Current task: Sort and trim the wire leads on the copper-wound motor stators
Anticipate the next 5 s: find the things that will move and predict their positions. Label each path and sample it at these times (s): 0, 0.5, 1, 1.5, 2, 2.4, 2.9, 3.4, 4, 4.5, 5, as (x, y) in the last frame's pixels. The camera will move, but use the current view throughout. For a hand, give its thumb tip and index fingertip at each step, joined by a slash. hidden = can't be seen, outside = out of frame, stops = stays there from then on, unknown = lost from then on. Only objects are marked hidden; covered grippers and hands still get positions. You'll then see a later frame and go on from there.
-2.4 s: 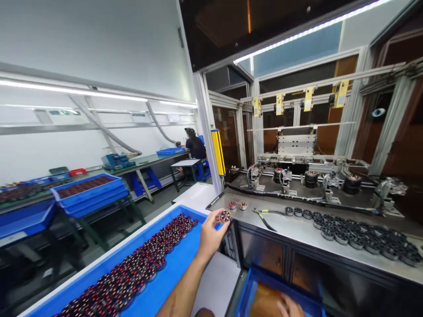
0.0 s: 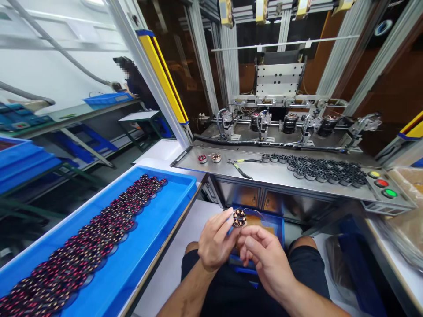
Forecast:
copper-wound motor stator: (239, 218) (240, 222) (248, 241) (246, 241) (244, 245) (243, 248) (246, 253) (247, 252) (243, 250) (245, 254) (244, 259)
left hand: (238, 225)/(233, 221) (241, 232)/(233, 215) (250, 257)/(248, 226) (246, 254)/(245, 227) (251, 255)/(246, 230) (252, 256)/(245, 233) (249, 258)/(248, 240) (251, 259)/(250, 240) (246, 257)/(245, 237) (249, 263)/(249, 241) (247, 272)/(249, 246)
right hand: (245, 239)/(241, 235) (242, 270)/(242, 273) (254, 249)/(257, 259) (252, 257)/(259, 269) (256, 266)/(261, 255) (261, 249)/(261, 258) (259, 249)/(260, 255) (263, 253)/(266, 239) (260, 253)/(260, 247) (261, 253)/(261, 261) (263, 262)/(260, 257)

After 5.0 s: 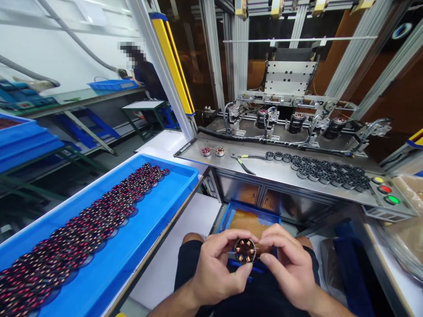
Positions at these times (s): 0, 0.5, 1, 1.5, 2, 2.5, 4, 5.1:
copper-wound motor stator: (245, 251) (246, 252) (251, 261) (250, 253) (254, 253) (260, 250) (261, 258) (261, 251)
left hand: (247, 264)/(252, 239) (248, 262)/(252, 237) (258, 283)/(263, 256) (259, 270)/(254, 240) (263, 274)/(251, 243) (249, 258)/(270, 248) (243, 272)/(247, 240) (260, 265)/(264, 240)
right hand: (265, 255)/(262, 250) (265, 268)/(259, 270) (259, 291)/(256, 274) (272, 263)/(265, 263) (270, 257)/(267, 264) (276, 254)/(272, 258) (278, 256)/(275, 263) (280, 259)/(274, 257)

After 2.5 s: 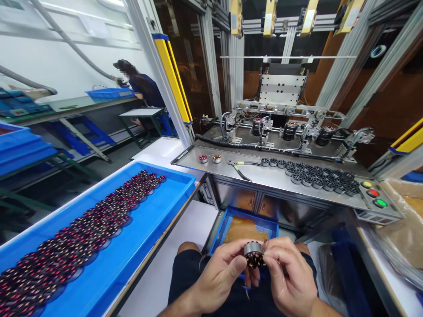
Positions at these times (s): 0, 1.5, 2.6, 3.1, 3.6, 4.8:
copper-wound motor stator: (254, 254) (255, 262) (256, 255) (254, 261) (256, 264) (235, 267)
left hand: (243, 261)/(264, 252) (237, 275)/(242, 245) (254, 269)/(258, 245) (258, 280)/(250, 246) (253, 276)/(242, 243) (217, 291)/(235, 242)

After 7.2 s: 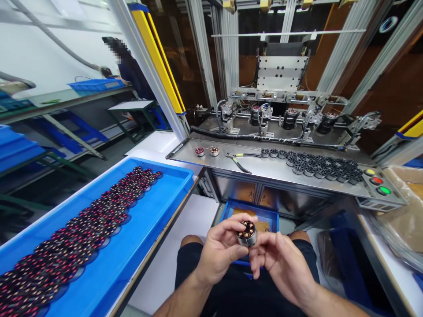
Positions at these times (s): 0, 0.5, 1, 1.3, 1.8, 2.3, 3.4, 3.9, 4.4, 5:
copper-wound motor stator: (247, 233) (258, 245) (255, 241) (256, 242) (253, 250) (243, 252) (199, 235) (216, 226) (221, 226) (222, 229)
green-handled wire cutters: (238, 160) (238, 160) (238, 160) (238, 160) (238, 160) (238, 160) (241, 151) hidden hidden (254, 261)
left hand: (246, 252)/(244, 231) (261, 281)/(255, 230) (258, 259)/(258, 231) (260, 258)/(258, 231) (249, 256)/(259, 239) (241, 257)/(249, 242) (192, 237)/(197, 226) (209, 228)/(213, 219) (221, 235)/(219, 216) (225, 237)/(221, 218)
right hand: (274, 236)/(252, 248) (262, 251)/(262, 235) (270, 252)/(268, 253) (269, 247)/(271, 255) (265, 256)/(272, 260) (258, 280)/(267, 255) (244, 155)/(243, 153) unknown

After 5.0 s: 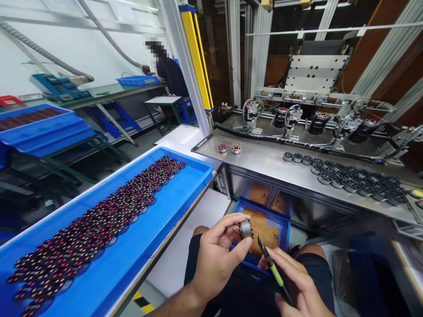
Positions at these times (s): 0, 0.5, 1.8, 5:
copper-wound motor stator: (246, 230) (247, 232) (250, 245) (256, 240)
green-handled wire cutters: (274, 269) (273, 270) (277, 274) (293, 266)
left hand: (249, 239)/(246, 218) (251, 242)/(248, 222) (247, 253)/(250, 242) (246, 252)/(257, 247)
right hand: (287, 293)/(270, 254) (285, 290)/(268, 257) (286, 292)/(272, 259) (306, 303)/(290, 257)

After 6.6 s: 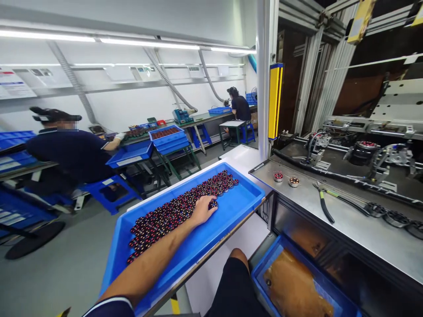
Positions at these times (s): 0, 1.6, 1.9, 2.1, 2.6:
red and copper wound motor stator: (278, 176) (278, 176) (278, 176) (280, 180) (280, 204)
left hand: (216, 207)/(217, 199) (265, 168)/(255, 161) (278, 184)/(274, 167) (280, 185)/(277, 167) (283, 211)/(275, 186)

